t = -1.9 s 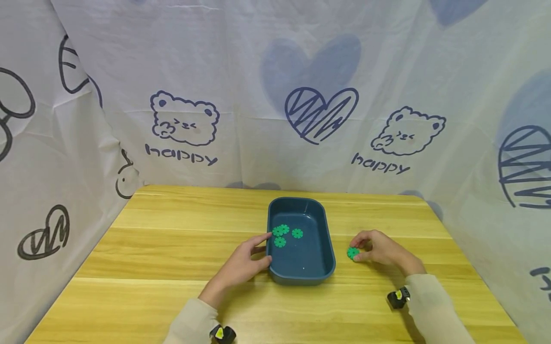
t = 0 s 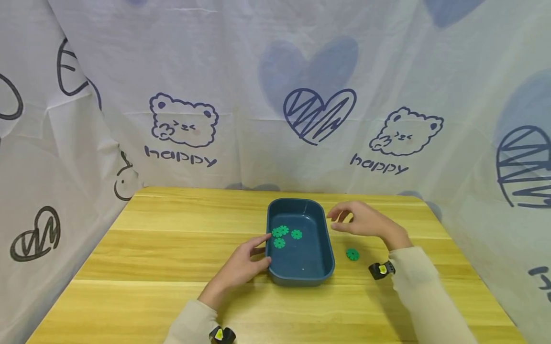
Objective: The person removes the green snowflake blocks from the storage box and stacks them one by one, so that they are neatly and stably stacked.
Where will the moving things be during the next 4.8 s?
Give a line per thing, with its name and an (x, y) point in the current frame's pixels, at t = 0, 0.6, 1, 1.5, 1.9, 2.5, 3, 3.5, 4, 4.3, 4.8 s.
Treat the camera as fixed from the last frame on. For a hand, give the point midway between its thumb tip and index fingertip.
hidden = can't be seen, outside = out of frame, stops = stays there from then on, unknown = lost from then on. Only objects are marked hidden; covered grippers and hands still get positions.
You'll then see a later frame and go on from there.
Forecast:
right hand: (325, 221) (296, 215) (284, 216) (277, 221) (276, 227) stops

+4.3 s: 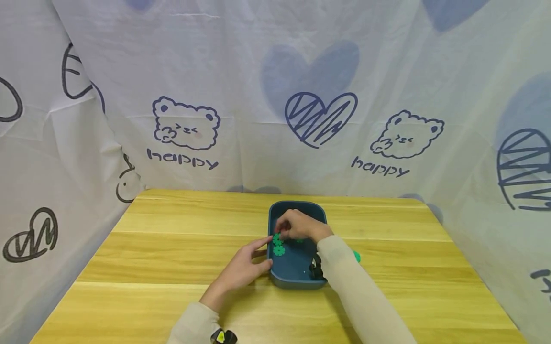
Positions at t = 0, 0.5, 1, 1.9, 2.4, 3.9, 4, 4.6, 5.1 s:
green snowflake block: (277, 240) (281, 239) (281, 240) (277, 244) (277, 243) (315, 227) (319, 227) (344, 236) (352, 243)
right hand: (277, 233) (278, 232) (280, 234) (275, 243) (276, 239) (310, 228) (315, 228) (338, 235) (345, 241)

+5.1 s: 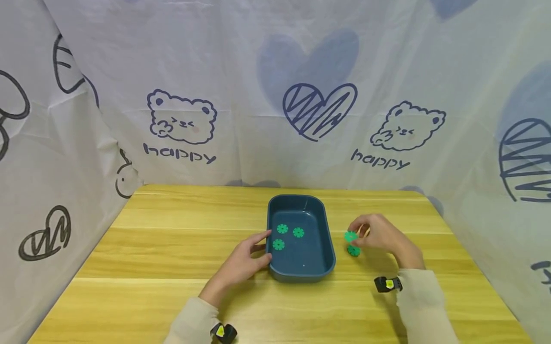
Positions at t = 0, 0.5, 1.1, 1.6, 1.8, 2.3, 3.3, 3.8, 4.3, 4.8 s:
green snowflake block: (351, 236) (354, 241) (355, 246) (354, 247) stops
right hand: (344, 235) (347, 240) (348, 244) (348, 246) (348, 246) (348, 246) (347, 247) (347, 247) (343, 237) (318, 221)

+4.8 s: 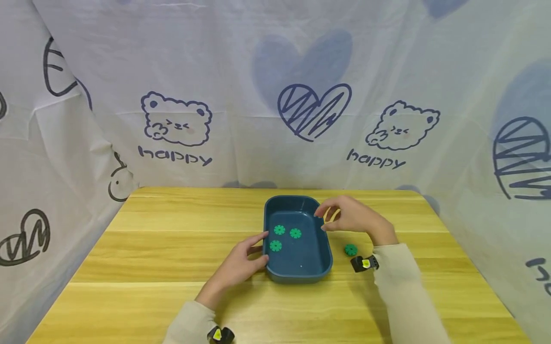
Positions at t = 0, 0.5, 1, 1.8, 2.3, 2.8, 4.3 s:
green snowflake block: (275, 246) (275, 246) (275, 246) (274, 245) (275, 246) (279, 233) (326, 226)
right hand: (315, 221) (281, 221) (274, 237) (271, 242) (272, 243) (276, 231) (319, 227)

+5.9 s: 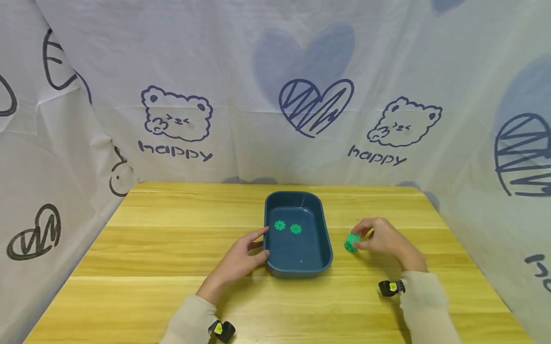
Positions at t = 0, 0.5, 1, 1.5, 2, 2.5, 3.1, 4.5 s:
right hand: (346, 237) (346, 238) (345, 239) (344, 241) (345, 241) (344, 241) (344, 240) (282, 213)

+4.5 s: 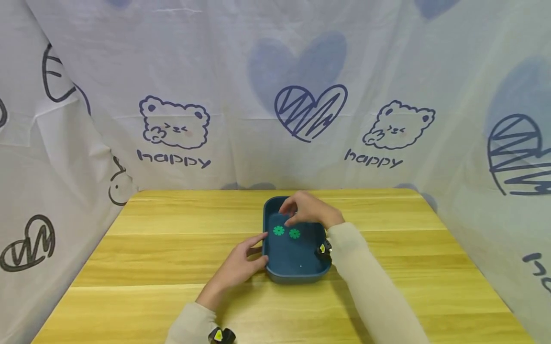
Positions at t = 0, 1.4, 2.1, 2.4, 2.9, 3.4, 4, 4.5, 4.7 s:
green snowflake block: (279, 230) (280, 231) (284, 231) (283, 226) (290, 219) (307, 217) (330, 224) (343, 230) (346, 233)
right hand: (281, 217) (275, 230) (278, 230) (277, 226) (284, 221) (300, 219) (321, 224) (333, 230) (335, 232)

